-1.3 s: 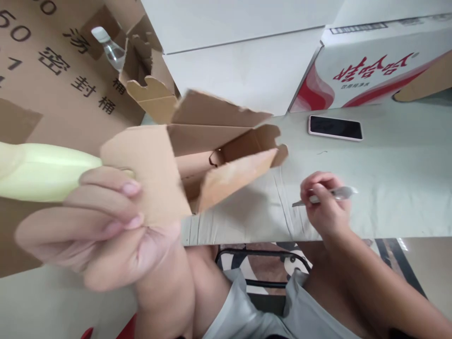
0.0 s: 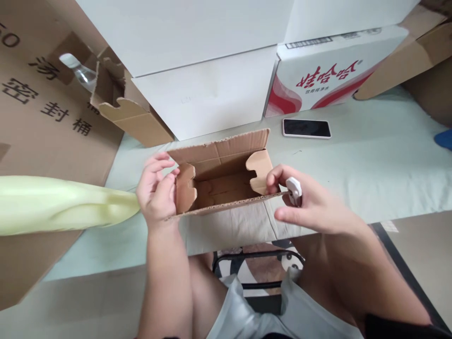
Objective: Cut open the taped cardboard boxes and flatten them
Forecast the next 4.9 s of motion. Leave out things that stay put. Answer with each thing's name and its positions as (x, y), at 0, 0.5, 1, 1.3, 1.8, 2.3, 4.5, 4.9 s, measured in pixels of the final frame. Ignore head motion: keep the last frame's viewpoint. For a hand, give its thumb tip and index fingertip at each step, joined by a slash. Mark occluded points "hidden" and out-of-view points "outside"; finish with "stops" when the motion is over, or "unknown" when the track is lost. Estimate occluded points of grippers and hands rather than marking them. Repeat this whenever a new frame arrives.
small brown cardboard box: (222, 176) (221, 184) (225, 185) (229, 192) (235, 196) (245, 191) (261, 212) (259, 212)
white utility knife: (293, 190) (293, 173) (285, 179) (279, 177) (277, 176) (279, 175) (311, 194) (293, 199)
left hand: (175, 173)/(171, 167) (161, 179)/(160, 182) (193, 180)/(187, 170) (181, 190)/(193, 191) (216, 210)/(227, 188) (267, 247)/(241, 189) (236, 198)/(241, 177) (235, 197)/(242, 176)
right hand: (262, 216)/(271, 194) (263, 179)/(266, 170) (265, 176)/(268, 163) (264, 173)/(267, 156) (262, 175)/(260, 165) (261, 173)/(262, 166) (262, 181)/(277, 184) (261, 182)/(260, 179)

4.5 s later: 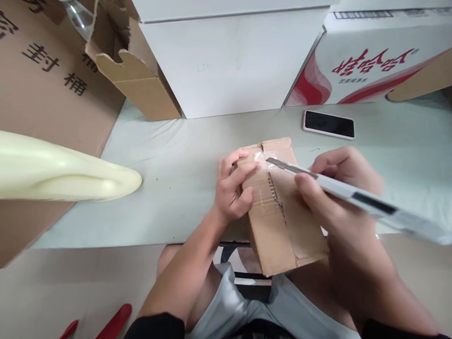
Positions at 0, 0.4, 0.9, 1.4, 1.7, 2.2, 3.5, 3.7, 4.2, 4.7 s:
white utility knife: (357, 198) (323, 200) (312, 200) (330, 212) (333, 216) (349, 223) (326, 214) (327, 217) (330, 216) (330, 216)
right hand: (291, 174)/(307, 180) (284, 176)/(283, 172) (276, 177)/(280, 176) (282, 184)/(290, 187) (283, 188)/(294, 194) (291, 190)/(299, 193) (281, 190)/(285, 186) stops

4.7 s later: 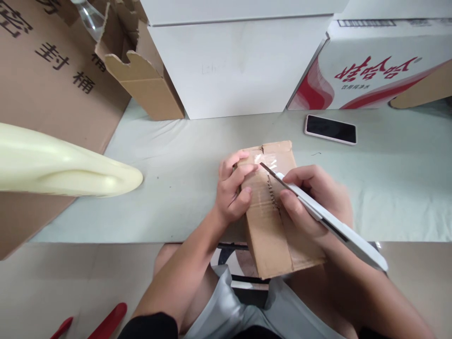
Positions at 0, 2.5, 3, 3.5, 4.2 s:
small brown cardboard box: (277, 211) (252, 162) (248, 158) (248, 160) (240, 160)
white utility knife: (328, 220) (327, 185) (320, 184) (318, 187) (315, 183)
right hand: (280, 192)/(284, 189) (293, 180)/(306, 166) (292, 175)/(301, 163) (291, 179)/(301, 166) (282, 173)/(299, 166)

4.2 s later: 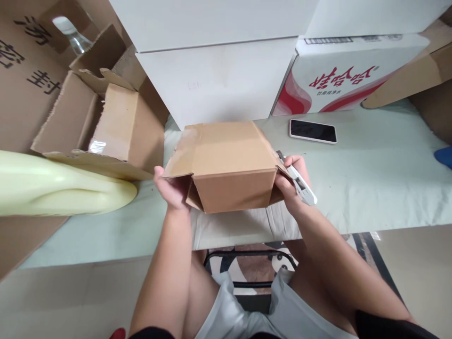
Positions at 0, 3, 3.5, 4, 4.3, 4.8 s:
small brown cardboard box: (230, 167) (243, 200) (245, 203) (224, 164) (218, 152) (219, 148)
white utility knife: (299, 183) (312, 179) (319, 173) (319, 173) (296, 190) (280, 187)
right hand: (270, 176)/(284, 168) (279, 179)/(294, 168) (290, 169)/(302, 163) (293, 164)/(312, 162) (265, 189)/(289, 178) (257, 182)/(275, 173)

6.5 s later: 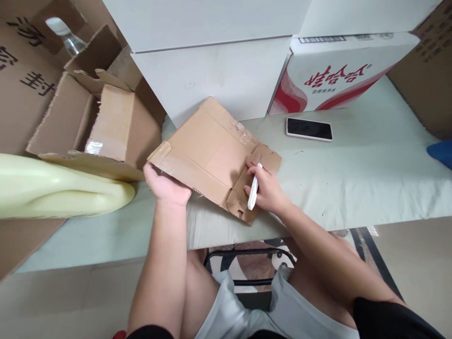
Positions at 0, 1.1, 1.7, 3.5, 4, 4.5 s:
small brown cardboard box: (213, 158) (219, 168) (214, 149) (406, 77) stops
white utility knife: (254, 188) (285, 169) (299, 167) outside (354, 135) (103, 133)
left hand: (154, 152)/(177, 145) (178, 158)/(177, 152) (178, 164)/(176, 161) (214, 160)/(217, 166) (181, 160)/(188, 166) (82, 202)/(92, 213)
right hand: (246, 189)/(247, 178) (271, 165)/(282, 153) (279, 160)/(294, 157) outside (316, 132)/(308, 132) (106, 145)/(75, 136)

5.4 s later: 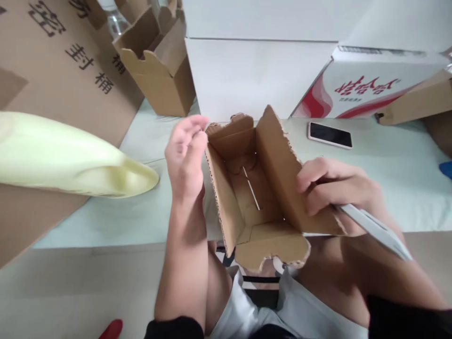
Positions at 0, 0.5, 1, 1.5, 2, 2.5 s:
white utility knife: (371, 226) (355, 232) (323, 238) (345, 206) (300, 227) (302, 226)
brown cardboard box with torn flaps: (258, 188) (259, 191) (244, 191) (251, 190) (246, 191) (246, 191)
left hand: (206, 134)/(205, 124) (220, 155)/(218, 137) (220, 150)/(214, 130) (214, 144)/(222, 147) (234, 151)/(227, 140) (231, 151)/(229, 140)
right hand: (329, 218)/(317, 222) (328, 229)/(311, 200) (310, 220)/(293, 210) (314, 191)/(306, 194) (291, 232)/(277, 203) (298, 221)/(279, 203)

